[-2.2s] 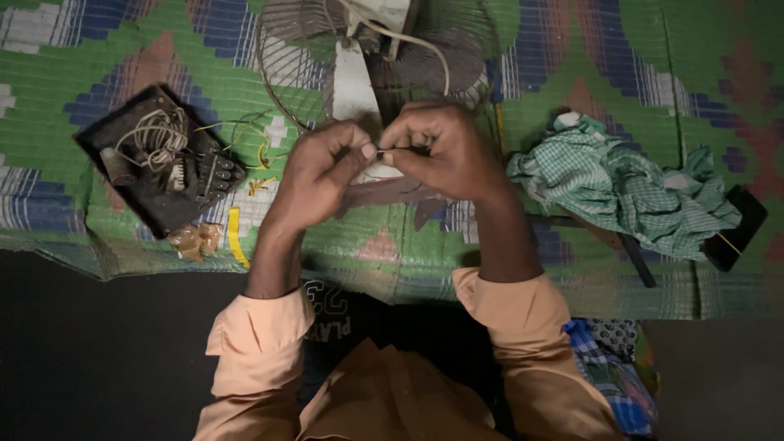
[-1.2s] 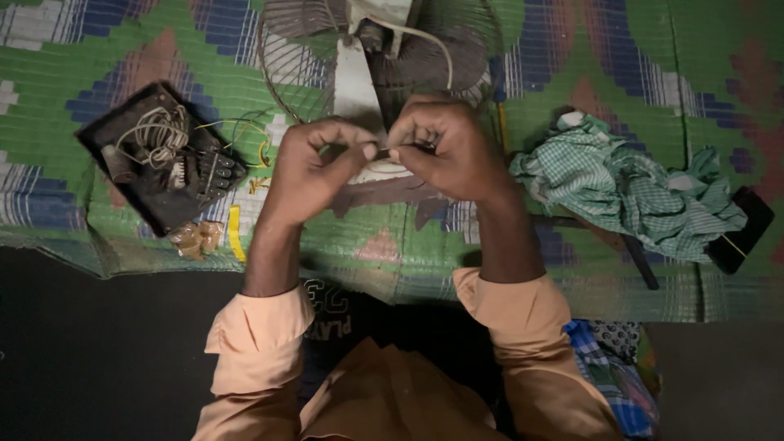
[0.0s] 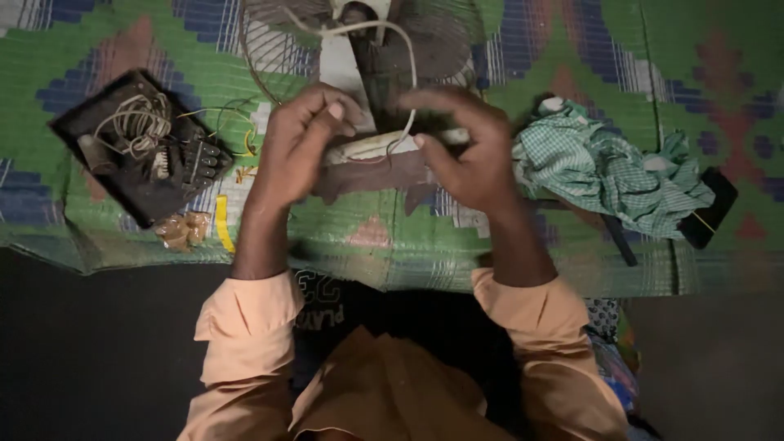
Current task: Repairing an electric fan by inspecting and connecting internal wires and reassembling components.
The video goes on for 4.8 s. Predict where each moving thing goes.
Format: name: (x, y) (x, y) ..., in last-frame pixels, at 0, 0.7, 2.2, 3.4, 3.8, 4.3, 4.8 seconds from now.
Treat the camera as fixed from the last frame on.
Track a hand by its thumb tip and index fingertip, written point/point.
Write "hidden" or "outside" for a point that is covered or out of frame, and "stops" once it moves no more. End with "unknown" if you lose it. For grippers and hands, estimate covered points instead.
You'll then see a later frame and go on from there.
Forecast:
left hand: (339, 106)/(354, 113) (337, 108)/(361, 117) (343, 108)/(347, 114) (340, 129)/(349, 127) (329, 119)/(340, 93) (364, 129)/(366, 118) (356, 135)/(358, 130)
right hand: (422, 135)/(417, 98) (399, 126)/(402, 119) (410, 124)/(411, 126) (413, 126)/(395, 113) (419, 122)/(402, 111) (424, 128)/(405, 122) (414, 132)/(395, 116)

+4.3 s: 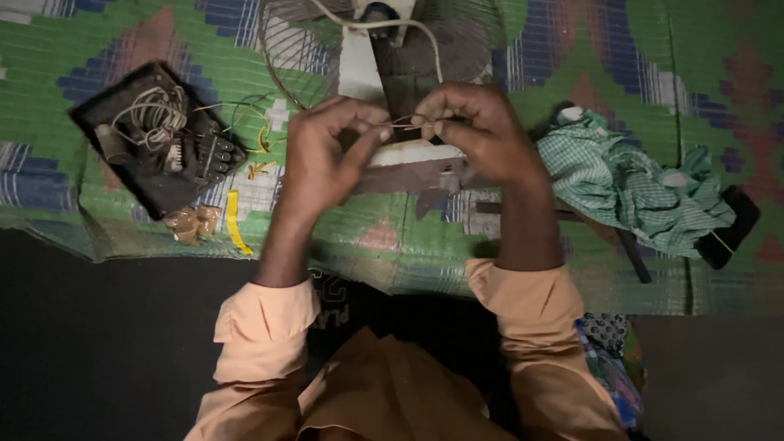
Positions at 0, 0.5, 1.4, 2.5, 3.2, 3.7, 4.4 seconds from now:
left hand: (380, 128)/(383, 117) (371, 134)/(374, 128) (358, 125)/(362, 104) (359, 120)/(363, 122) (376, 138)/(373, 134) (354, 115)/(352, 114) (375, 125)/(362, 120)
right hand: (440, 129)/(422, 122) (430, 133)/(412, 116) (428, 125)/(432, 119) (429, 132)/(434, 129) (420, 135)/(424, 130) (452, 96)/(453, 99) (631, 16)/(623, 20)

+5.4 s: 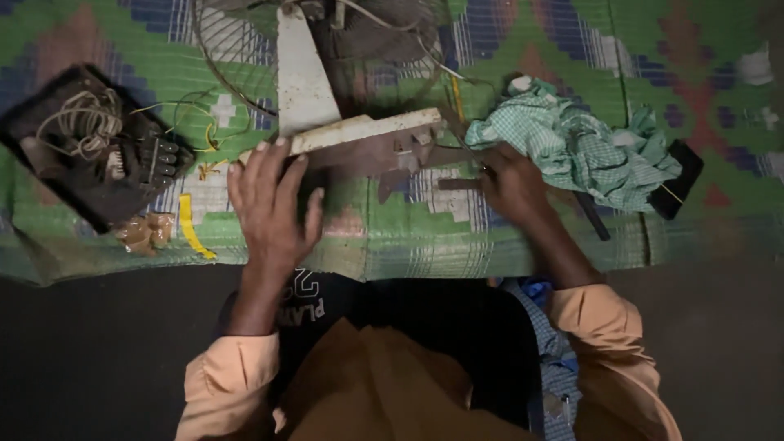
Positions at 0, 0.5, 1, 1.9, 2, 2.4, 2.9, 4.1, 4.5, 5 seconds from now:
white table fan: (314, 49) (314, 49) (314, 49) (314, 49) (314, 49) (296, 47) (299, 52) (304, 73) (299, 64) (280, 63)
green checkered cloth: (570, 142) (582, 145) (552, 157) stops
brown sandpaper scrap: (397, 180) (397, 180) (424, 164) (443, 135) hidden hidden hidden (430, 135) stops
left hand: (316, 187)/(301, 159) (314, 186)/(304, 166) (313, 188)/(307, 174) (314, 190)/(304, 175) (298, 185)/(290, 170) (262, 42)/(254, 46) (333, 63)/(265, 10) (334, 98)/(256, 58) (333, 117)/(307, 101) (313, 109)/(302, 111)
right hand: (483, 180)/(482, 158) (514, 131)/(520, 107) (448, 176)/(446, 147) (473, 100)/(473, 80) (408, 109)/(410, 66) (338, 165)/(339, 110) (373, 145)/(369, 134) (395, 193)/(388, 197) (392, 186)/(377, 175) (388, 158)/(373, 148)

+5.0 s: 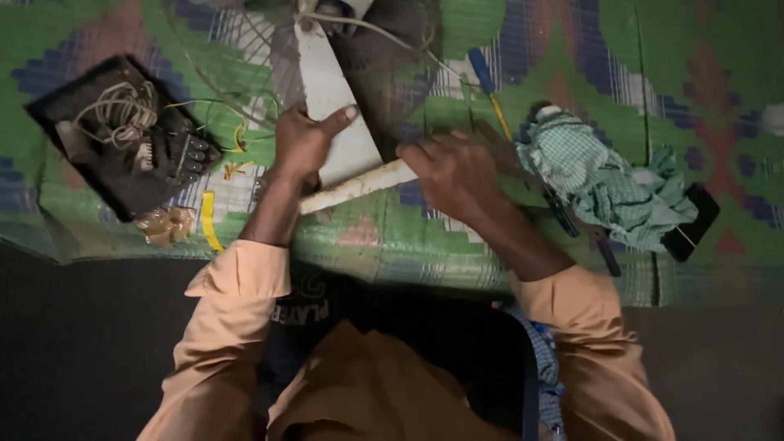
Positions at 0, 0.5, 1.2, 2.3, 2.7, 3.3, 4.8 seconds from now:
white table fan: (325, 67) (321, 45) (500, 35) (510, 117) (461, 122) (397, 51) hidden
left hand: (350, 113)/(338, 114) (350, 78)/(339, 74) (468, 95)/(465, 21) (410, 157)/(417, 78) (382, 101)/(403, 39) (374, 78)/(377, 39) (324, 181)/(320, 163)
right hand: (420, 164)/(407, 154) (416, 154)/(403, 147) (408, 203)/(422, 168) (606, 244)/(665, 188) (366, 228)/(425, 176) (308, 100)/outside unknown

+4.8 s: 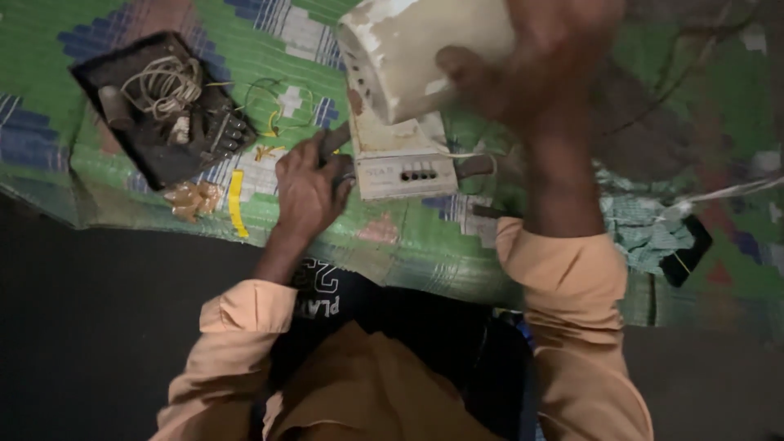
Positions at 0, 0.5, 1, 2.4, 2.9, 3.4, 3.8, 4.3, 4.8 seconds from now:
white table fan: hidden hidden (425, 45) (423, 46) (408, 21) (406, 27) (402, 27) (405, 26) (410, 30)
long gray-brown flat strip: (333, 140) (328, 137) (330, 133) (333, 123) (335, 114) (337, 120) (346, 131) (289, 85) (295, 88)
left hand: (347, 182)/(345, 162) (347, 177)/(343, 161) (347, 177)/(337, 159) (349, 173)/(343, 156) (345, 171)/(340, 149) (343, 159)/(342, 146) (336, 168)/(340, 162) (292, 139)/(291, 131) (300, 131)/(285, 106)

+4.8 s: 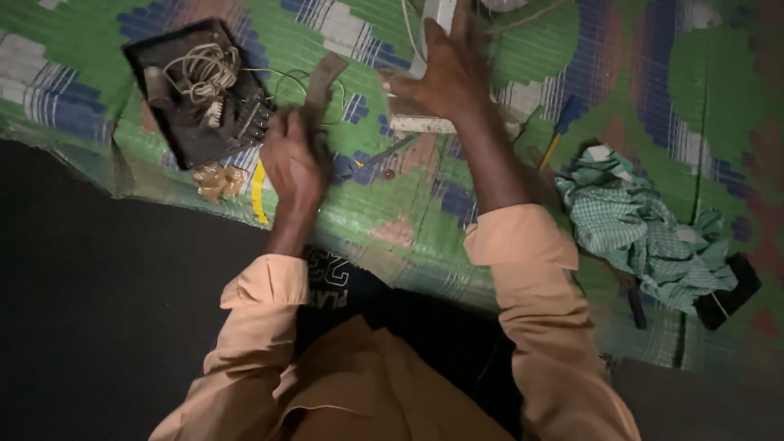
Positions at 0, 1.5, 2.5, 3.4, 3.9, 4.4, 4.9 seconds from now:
white table fan: (439, 43) (431, 52) (424, 54) (427, 52) stops
thin metal tool: (392, 149) (333, 133) stops
left hand: (319, 134)/(306, 108) (333, 149)/(334, 134) (306, 196)/(297, 179) (291, 193)/(282, 181) (298, 161)/(296, 153) (320, 183)/(283, 153) (323, 169)/(287, 133)
right hand: (392, 86)/(431, 22) (385, 81)/(422, 8) (388, 81)/(420, 7) (391, 80)/(425, 15) (392, 79)/(427, 16) stops

